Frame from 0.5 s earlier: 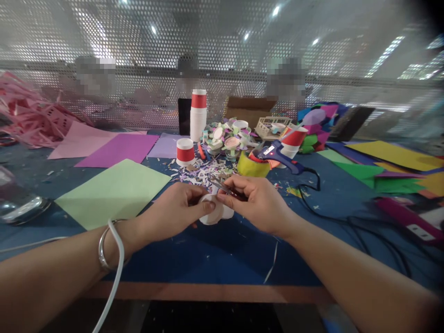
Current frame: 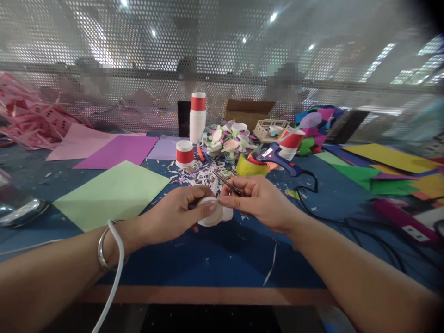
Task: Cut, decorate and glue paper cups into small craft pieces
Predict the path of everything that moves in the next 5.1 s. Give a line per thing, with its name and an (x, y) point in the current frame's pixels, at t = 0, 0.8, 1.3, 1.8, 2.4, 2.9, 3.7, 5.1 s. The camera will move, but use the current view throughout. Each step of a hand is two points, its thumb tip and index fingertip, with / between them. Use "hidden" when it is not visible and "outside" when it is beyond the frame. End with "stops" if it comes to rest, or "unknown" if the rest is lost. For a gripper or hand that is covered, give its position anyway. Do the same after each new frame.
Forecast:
white paper cup base: (210, 211) (203, 191) (207, 194) (207, 200) (208, 199) (207, 200) (197, 189) (201, 200)
small metal thread snips: (231, 188) (227, 191) (227, 192) stops
left hand: (220, 204)/(217, 213) (212, 188)/(213, 193) (217, 197)/(217, 198) (218, 200)/(219, 205) (215, 198)/(213, 204) (214, 196)/(212, 204) (206, 189)/(196, 190) (205, 196)/(195, 196)
right hand: (216, 202)/(225, 203) (216, 201)/(223, 196) (217, 201)/(224, 200) (218, 202)/(230, 206) (217, 202)/(231, 208) (220, 192)/(232, 206) (217, 193)/(229, 204) (219, 197)/(228, 207)

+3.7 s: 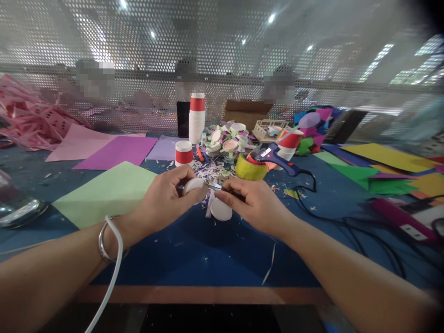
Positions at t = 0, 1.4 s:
white paper cup base: (196, 189) (199, 200)

